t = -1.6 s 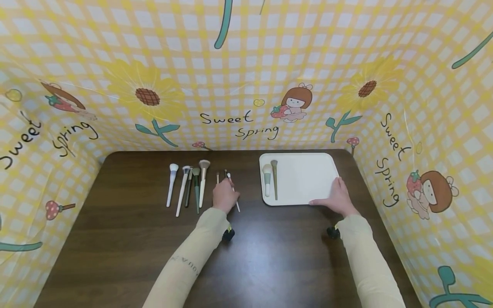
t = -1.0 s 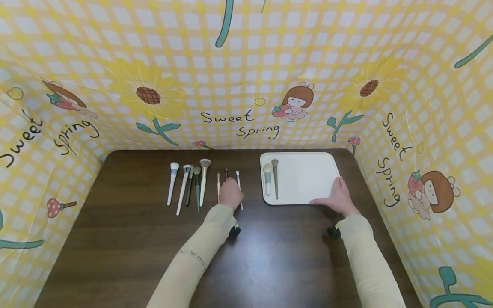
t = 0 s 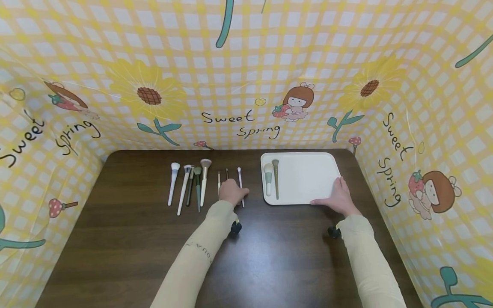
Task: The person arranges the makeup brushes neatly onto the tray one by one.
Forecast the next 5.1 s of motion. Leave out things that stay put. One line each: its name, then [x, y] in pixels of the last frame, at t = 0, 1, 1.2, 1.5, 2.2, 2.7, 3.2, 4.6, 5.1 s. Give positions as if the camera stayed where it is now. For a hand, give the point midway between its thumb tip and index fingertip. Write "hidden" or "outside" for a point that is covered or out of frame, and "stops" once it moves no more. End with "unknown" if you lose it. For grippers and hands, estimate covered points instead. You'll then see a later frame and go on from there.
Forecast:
thin white makeup brush: [241, 187] [243, 180] [244, 178] [246, 177] [251, 173] [256, 171] [258, 171] [270, 170] [276, 171]
left hand: [236, 193] [238, 186] [239, 183] [240, 183] [244, 179] [249, 179] [250, 180] [261, 181] [267, 182]

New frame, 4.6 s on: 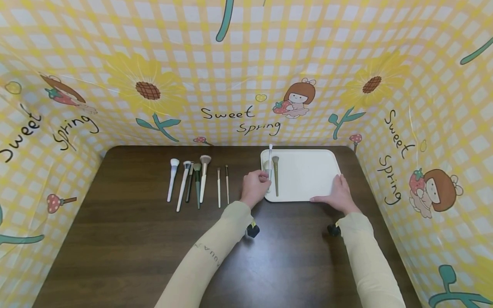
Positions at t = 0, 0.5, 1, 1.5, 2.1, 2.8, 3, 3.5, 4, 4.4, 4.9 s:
thin white makeup brush: [270, 167] [276, 168] [279, 170] [281, 170] [283, 173] [283, 177] stops
left hand: [261, 178] [267, 179] [271, 179] [274, 180] [277, 181] [277, 184] [276, 184] [275, 184] [273, 184] [273, 184] [272, 174]

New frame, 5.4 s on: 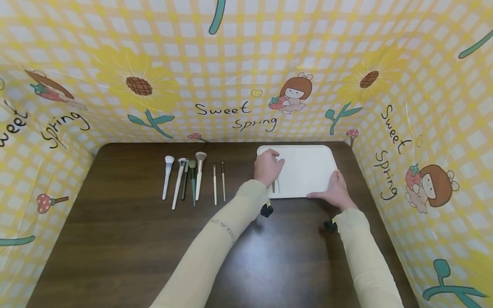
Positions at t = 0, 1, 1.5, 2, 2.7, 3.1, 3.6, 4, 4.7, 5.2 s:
left hand: [272, 157] [250, 160] [242, 164] [228, 166] [221, 172] [218, 171] [217, 177] [219, 187] [223, 184] [224, 185]

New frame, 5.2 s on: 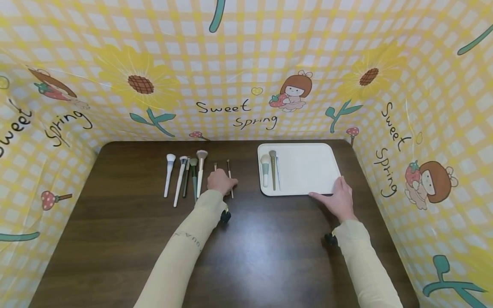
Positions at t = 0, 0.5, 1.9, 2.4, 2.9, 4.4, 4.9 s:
thin pink makeup brush with dark tip: [230, 179] [231, 178] [243, 167] [247, 165] [252, 165] [263, 166] [265, 166]
left hand: [225, 183] [225, 183] [236, 168] [240, 167] [246, 166] [256, 168] [258, 167]

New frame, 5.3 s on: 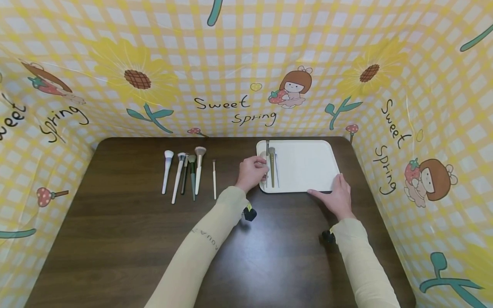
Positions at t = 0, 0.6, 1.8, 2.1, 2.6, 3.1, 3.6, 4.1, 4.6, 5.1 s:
thin pink makeup brush with dark tip: [267, 163] [270, 164] [280, 163] [283, 166] [280, 165] [284, 163] [283, 163] [283, 164] [282, 168] [282, 169]
left hand: [259, 166] [263, 163] [272, 169] [275, 172] [272, 171] [275, 171] [275, 173] [276, 174] [274, 175] [271, 180]

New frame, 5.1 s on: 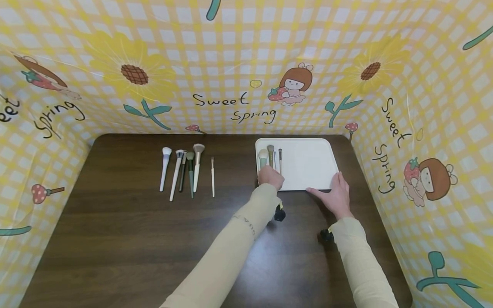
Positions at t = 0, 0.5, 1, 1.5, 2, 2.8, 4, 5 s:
left hand: [270, 178] [272, 177] [271, 178] [273, 177] [272, 163] [258, 152] [230, 162] [201, 169]

